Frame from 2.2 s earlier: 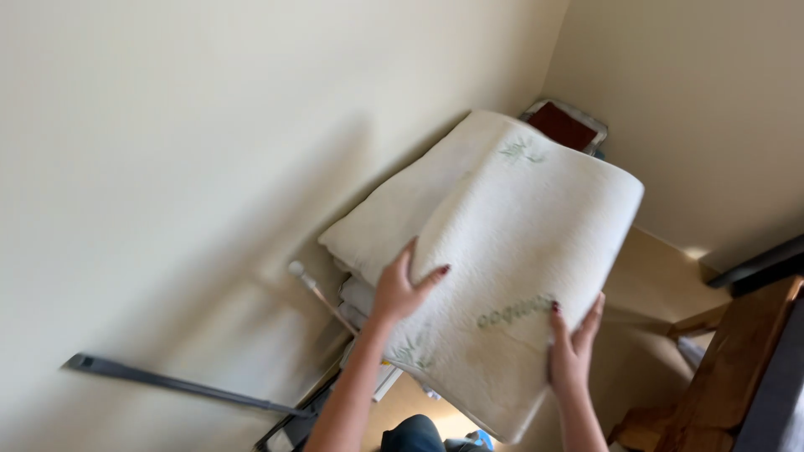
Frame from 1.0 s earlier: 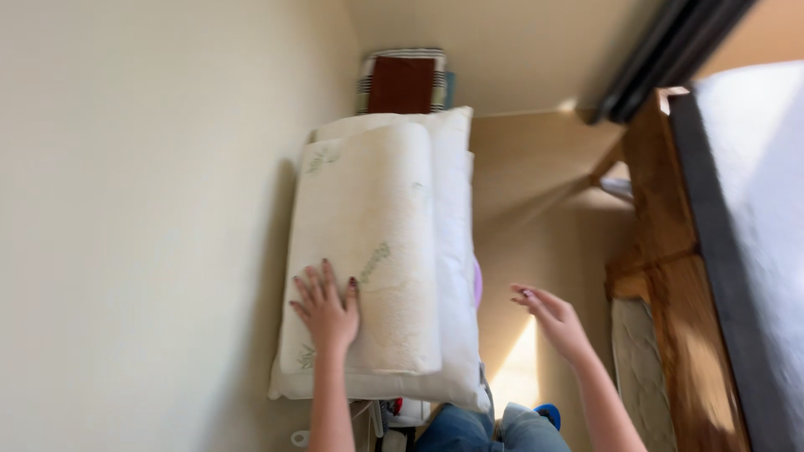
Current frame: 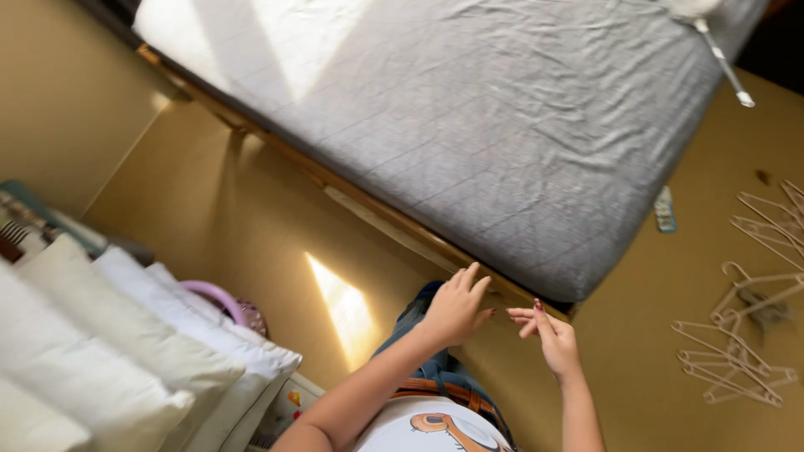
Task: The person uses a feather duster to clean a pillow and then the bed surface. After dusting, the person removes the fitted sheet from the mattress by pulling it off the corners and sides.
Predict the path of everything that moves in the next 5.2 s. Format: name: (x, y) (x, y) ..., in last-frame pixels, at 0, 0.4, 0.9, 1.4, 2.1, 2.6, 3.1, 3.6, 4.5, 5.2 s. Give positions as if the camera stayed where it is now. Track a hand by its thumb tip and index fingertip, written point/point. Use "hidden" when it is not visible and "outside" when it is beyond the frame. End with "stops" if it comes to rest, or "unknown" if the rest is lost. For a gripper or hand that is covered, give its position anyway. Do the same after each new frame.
white feather duster: (697, 15) (697, 15) (697, 15) (697, 15) (697, 15) outside outside outside (701, 123) (755, 129)
left hand: (492, 314)/(487, 276) (565, 273)/(585, 233) (678, 344)/(676, 308) (720, 314)/(689, 289) (606, 200)/(590, 216) (628, 190)/(608, 215) (704, 186)/(683, 204) (651, 261)/(638, 285) (613, 281)/(596, 302) (655, 292)/(649, 286)
right hand: (540, 309)/(528, 339) (592, 270)/(577, 269) (716, 331)/(703, 334) (761, 302)/(743, 308) (773, 163)/(761, 168) (704, 65)/(717, 42) (739, 27)/(742, 18) (749, 206)/(725, 212) (701, 149)/(688, 150) (724, 174)/(712, 172)

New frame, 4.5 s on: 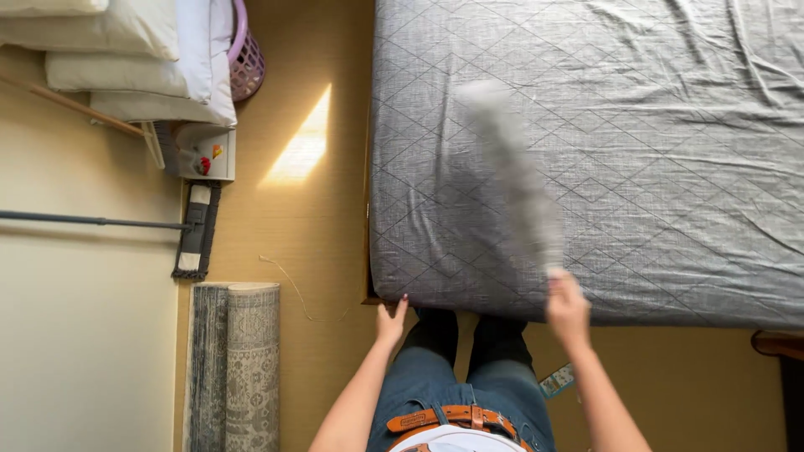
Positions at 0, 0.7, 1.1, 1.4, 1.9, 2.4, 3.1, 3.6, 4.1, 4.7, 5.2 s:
white feather duster: (525, 201) (559, 264) outside (762, 401) outside outside outside outside outside outside outside
left hand: (407, 298)/(385, 298) (425, 347)/(429, 340) (504, 319)/(500, 316) (584, 332)/(581, 323) (694, 339)/(691, 330) (732, 316)/(718, 320) outside outside outside stops
right hand: (555, 279)/(552, 272) (557, 330)/(556, 321) (766, 434)/(769, 432) (684, 408)/(677, 388) outside outside outside outside outside outside outside

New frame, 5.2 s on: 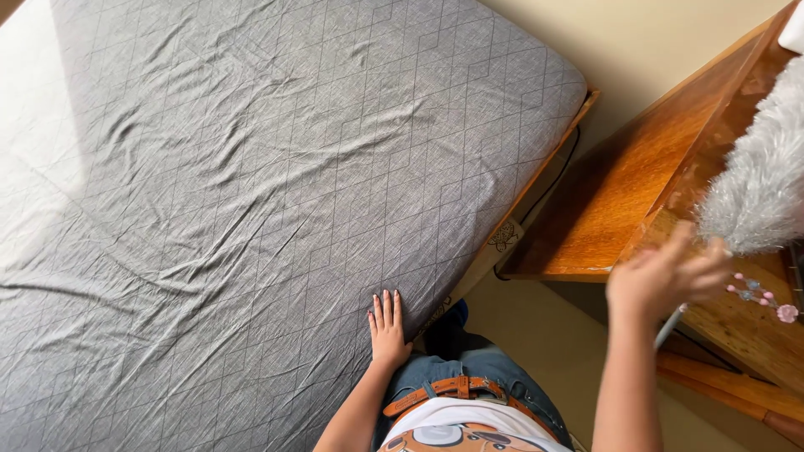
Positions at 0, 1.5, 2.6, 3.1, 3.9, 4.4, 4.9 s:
gray diamond-pattern fitted sheet: (226, 207) (225, 278) (249, 285) (280, 287) (247, 291) (285, 287) (265, 294)
left hand: (411, 343)/(393, 293) (320, 444)/(343, 449) (362, 387)/(374, 395) (394, 385)/(405, 392) (322, 402)/(337, 390) (320, 390)/(335, 379) outside
right hand: (660, 260)/(681, 237) (410, 327)/(427, 343) (471, 261)/(488, 280) (501, 267)/(497, 265) (483, 252)/(478, 243) (470, 266)/(463, 282) (384, 406)/(392, 398)

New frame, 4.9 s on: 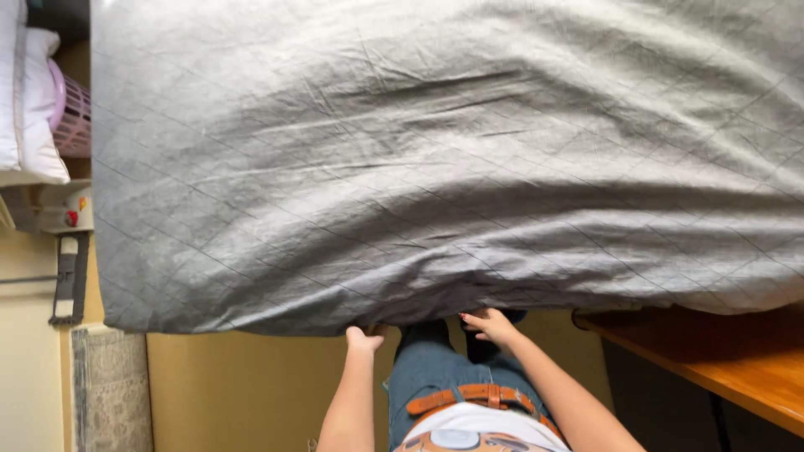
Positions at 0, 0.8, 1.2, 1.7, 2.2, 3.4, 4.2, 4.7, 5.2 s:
gray diamond-pattern fitted sheet: (440, 151) (410, 150) (391, 148) (370, 154) (329, 154) (297, 188) (240, 190) (245, 179) (208, 188)
left hand: (356, 318)/(367, 313) (348, 321)/(356, 322) (328, 354)/(337, 364) (333, 330)/(349, 327) (308, 315)/(339, 307) (229, 357)/(243, 338) (202, 327)/(240, 312) (178, 315)/(211, 306) (153, 342)/(181, 329)
right hand: (463, 316)/(464, 315) (416, 311)/(411, 312) (370, 332)/(369, 332) (396, 309)/(388, 307) (333, 312)/(325, 307) (280, 343)/(275, 349) (277, 309)/(281, 311) (274, 319)/(275, 321) (207, 359)/(221, 333)

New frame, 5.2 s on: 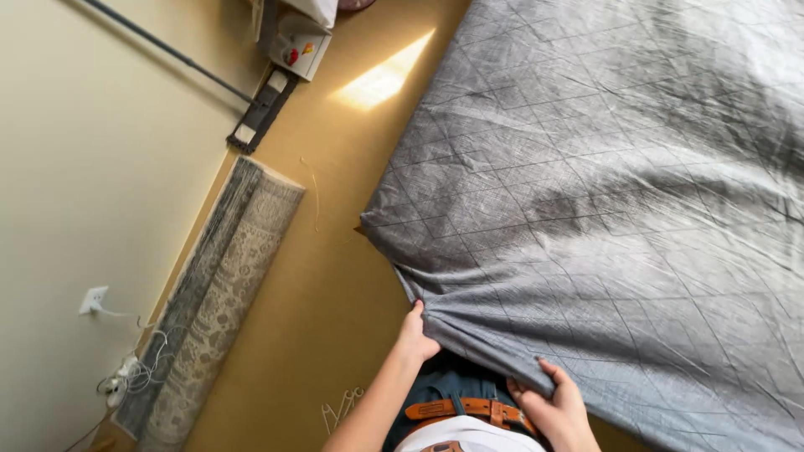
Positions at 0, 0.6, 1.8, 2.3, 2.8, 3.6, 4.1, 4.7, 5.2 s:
gray diamond-pattern fitted sheet: (616, 207) (535, 204) (570, 210) (589, 217) (602, 214) (535, 196) (533, 197) (516, 182) (510, 190)
left hand: (422, 298)/(449, 300) (403, 255)/(437, 267) (415, 276)/(430, 285) (421, 265)/(435, 271) (410, 251)/(429, 257) (388, 239)/(403, 243) (402, 220)/(418, 228) (404, 224)/(414, 207) (373, 215)/(387, 221)
right hand: (521, 386)/(531, 359) (485, 305)/(472, 303) (456, 316)/(443, 295) (457, 300)/(446, 297) (463, 299)/(459, 298) (436, 277)/(430, 277) (436, 259)/(437, 253) (426, 240)/(431, 228) (418, 265)/(420, 250)

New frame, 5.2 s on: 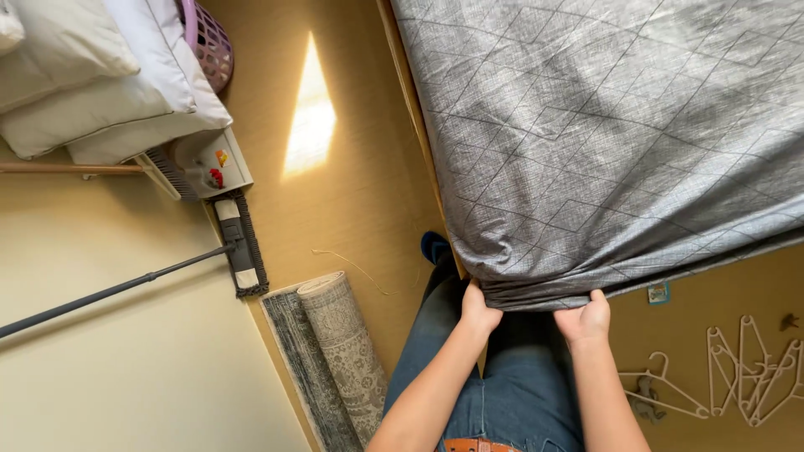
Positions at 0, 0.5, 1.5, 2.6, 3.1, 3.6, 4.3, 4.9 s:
gray diamond-pattern fitted sheet: (603, 132) (632, 89) (751, 31) (587, 28) outside outside outside outside
left hand: (480, 268)/(497, 261) (476, 230)/(494, 219) (489, 242)/(498, 236) (407, 202)/(423, 209) (378, 85)/(415, 94) (372, 59)/(397, 76) outside outside
right hand: (590, 280)/(569, 263) (605, 257)/(576, 234) (626, 271)/(598, 262) (449, 215)/(437, 211) (464, 172)/(451, 170) (477, 93)/(468, 94) outside outside

